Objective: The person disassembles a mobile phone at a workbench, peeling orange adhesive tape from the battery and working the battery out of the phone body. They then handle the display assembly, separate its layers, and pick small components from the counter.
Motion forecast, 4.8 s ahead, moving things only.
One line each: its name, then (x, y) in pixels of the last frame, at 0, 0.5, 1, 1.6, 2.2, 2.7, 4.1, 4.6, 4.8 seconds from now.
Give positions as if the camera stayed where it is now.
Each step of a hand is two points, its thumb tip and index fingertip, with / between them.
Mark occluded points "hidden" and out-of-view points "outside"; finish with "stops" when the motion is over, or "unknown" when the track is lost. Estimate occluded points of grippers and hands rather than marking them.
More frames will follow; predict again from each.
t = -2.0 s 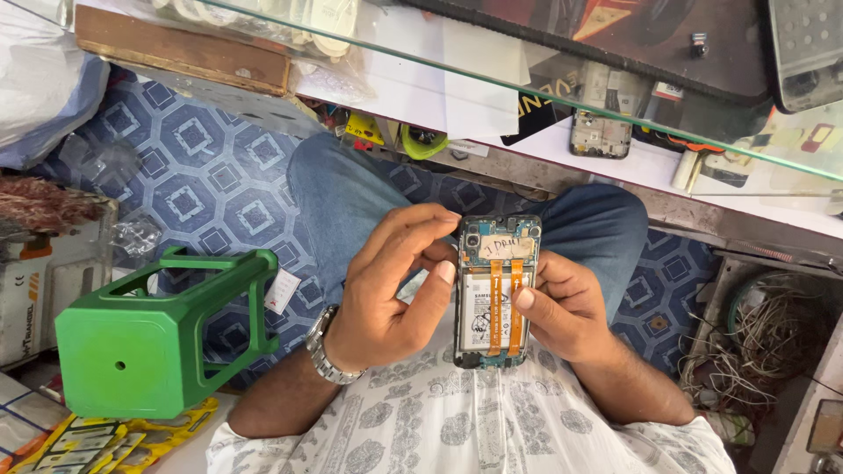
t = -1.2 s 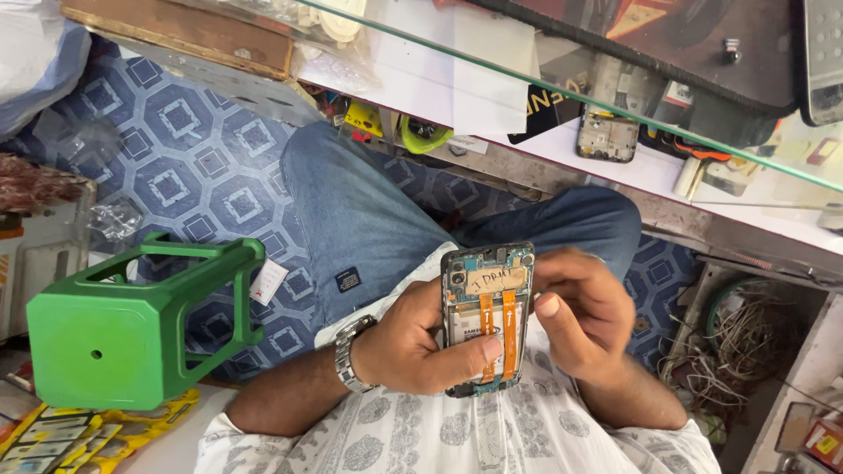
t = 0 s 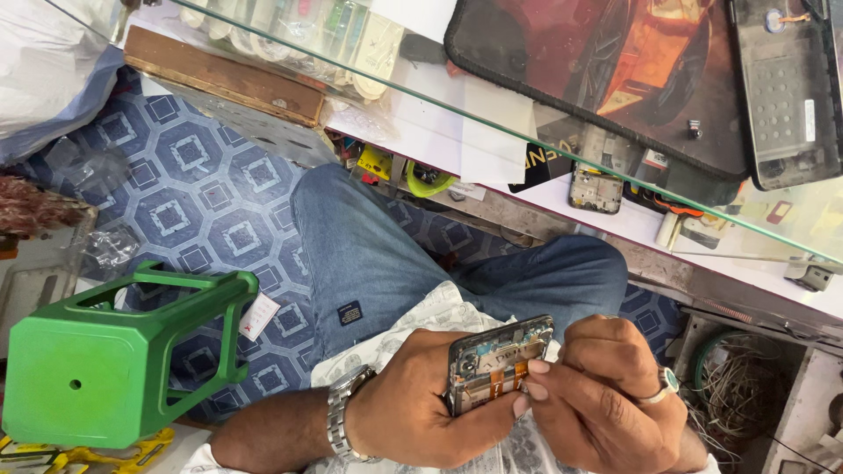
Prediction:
opened smartphone with exposed battery and orange flex cables: (498, 373) (505, 375) (489, 345) (486, 328) (481, 319) (488, 325) (454, 273) stops
left hand: (517, 405)/(512, 389) (520, 411)/(516, 392) (511, 369)/(503, 371) (512, 351)/(501, 357) (499, 341)/(506, 337) (510, 351)/(507, 350) (475, 286)/(485, 286) (463, 294)/(477, 290) (465, 292)/(479, 288)
right hand: (523, 376)/(541, 364) (530, 385)/(551, 364) (517, 334)/(531, 323) (516, 334)/(536, 328) (511, 352)/(518, 345) (534, 369)/(548, 355) (521, 345)/(527, 312) (529, 345)/(528, 314) (521, 343)/(524, 309)

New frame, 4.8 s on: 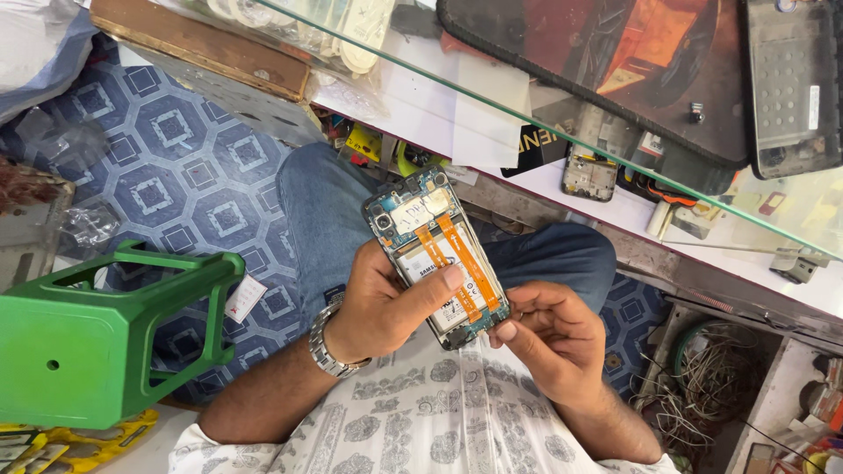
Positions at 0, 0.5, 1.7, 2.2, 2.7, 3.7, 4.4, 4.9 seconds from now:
left hand: (453, 278)/(467, 274) (454, 276)/(467, 267) (457, 284)/(471, 275) (460, 285)/(471, 276) (466, 293)/(477, 286) (466, 290)/(475, 286) (453, 286)/(473, 270) (460, 281)/(478, 261)

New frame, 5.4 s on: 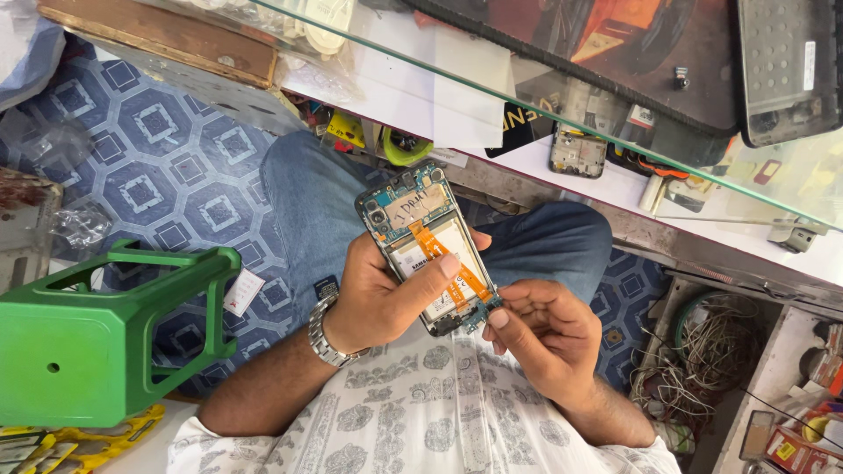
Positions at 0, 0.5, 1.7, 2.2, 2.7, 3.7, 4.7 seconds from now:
opened smartphone with exposed battery and orange flex cables: (427, 248) (428, 250) (464, 301) (468, 309) (457, 295) (478, 318) (482, 308)
left hand: (447, 263)/(466, 246) (448, 268)/(466, 245) (486, 323)/(495, 307) (488, 332)/(509, 298) (480, 317)/(491, 299) (504, 352)/(523, 334) (508, 342)/(518, 336)
right hand: (503, 318)/(504, 293) (500, 322)/(506, 302) (521, 285)/(520, 274) (528, 278)/(521, 268) (524, 295)/(527, 282) (534, 351)/(540, 329) (550, 323)/(562, 301)

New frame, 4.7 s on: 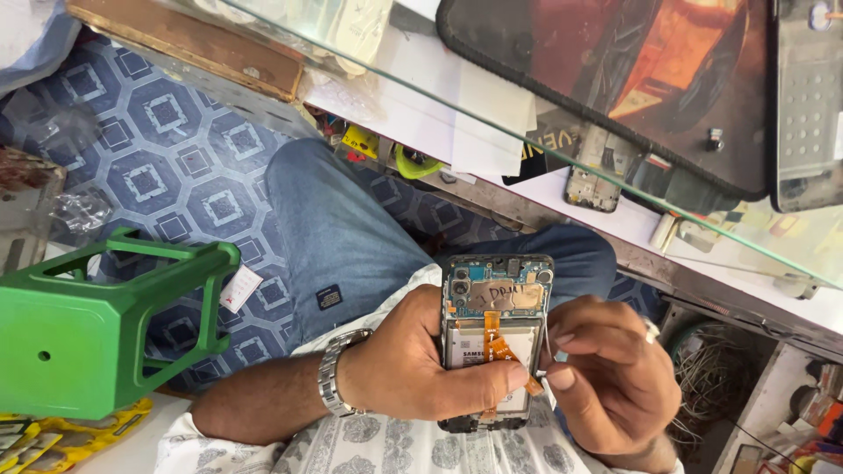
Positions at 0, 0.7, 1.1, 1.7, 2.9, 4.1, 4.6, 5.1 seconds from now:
opened smartphone with exposed battery and orange flex cables: (491, 342) (501, 312) (504, 321) (505, 331) (510, 354) stops
left hand: (516, 381)/(526, 374) (519, 344)/(539, 330) (523, 355)/(546, 340) (522, 367)/(539, 347) (520, 397)/(527, 392) (523, 399)/(543, 392) (523, 395)/(537, 397) (520, 393)/(542, 387)
right hand: (558, 362)/(571, 340) (577, 326)/(575, 305) (574, 304)/(580, 287) (575, 317)/(581, 301) outside/(536, 328) (754, 459)/(611, 339) (753, 457)/(605, 338) (758, 456)/(602, 337)

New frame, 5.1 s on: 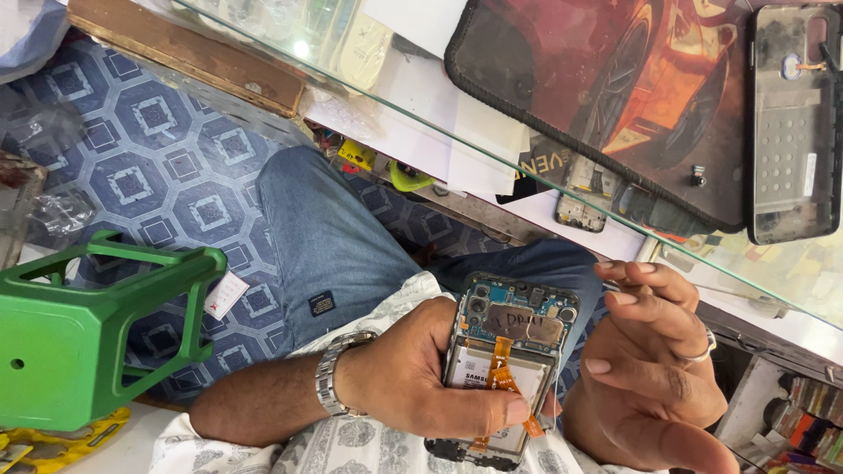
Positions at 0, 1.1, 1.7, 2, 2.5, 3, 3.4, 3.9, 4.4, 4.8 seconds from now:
opened smartphone with exposed battery and orange flex cables: (502, 370) (490, 358) (487, 360) (485, 355) (487, 347) (481, 329) (476, 321) (479, 316) (479, 313) (475, 306)
left hand: (513, 411)/(534, 404) (501, 396)/(531, 377) (502, 399)/(525, 389) (501, 391)/(519, 387) (509, 393)/(523, 375) (505, 358)/(523, 348) (501, 344)/(515, 334) (506, 342)/(521, 329) (505, 337)/(519, 327) (503, 359)/(503, 282)
right hand: (735, 472)/(590, 355) (684, 452)/(570, 353) (567, 339)/(554, 328) (563, 424)/(561, 399) (552, 427)/(560, 414) (514, 400)/(530, 385) (501, 401)/(521, 385) (495, 396)/(521, 386) (519, 404)/(502, 367) (502, 385)/(493, 360)

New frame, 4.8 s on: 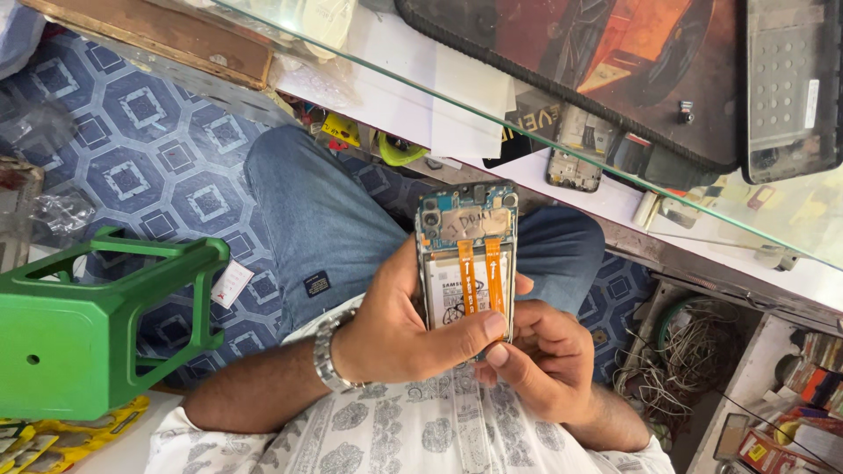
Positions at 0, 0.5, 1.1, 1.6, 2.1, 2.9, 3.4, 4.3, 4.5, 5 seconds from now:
opened smartphone with exposed battery and orange flex cables: (466, 274) (468, 269) (471, 269) (475, 269) (472, 265) (476, 271) (474, 274) (492, 305) (498, 309) (503, 312)
left hand: (492, 324)/(491, 246) (488, 317)/(492, 245) (494, 317)/(499, 245) (496, 315)/(499, 242) (494, 311)/(498, 238) (496, 319)/(502, 243) (498, 325)/(493, 254) (506, 359)/(513, 292) (508, 364)/(518, 301) (512, 366)/(523, 301)
right hand: (500, 352)/(489, 328) (525, 349)/(508, 320) (524, 342)/(535, 306) (524, 326)/(542, 305) (523, 332)/(530, 319) (534, 343)/(529, 334) (529, 339)/(533, 328) (552, 310)/(582, 306) (560, 301)/(591, 299) (568, 295)/(597, 302)

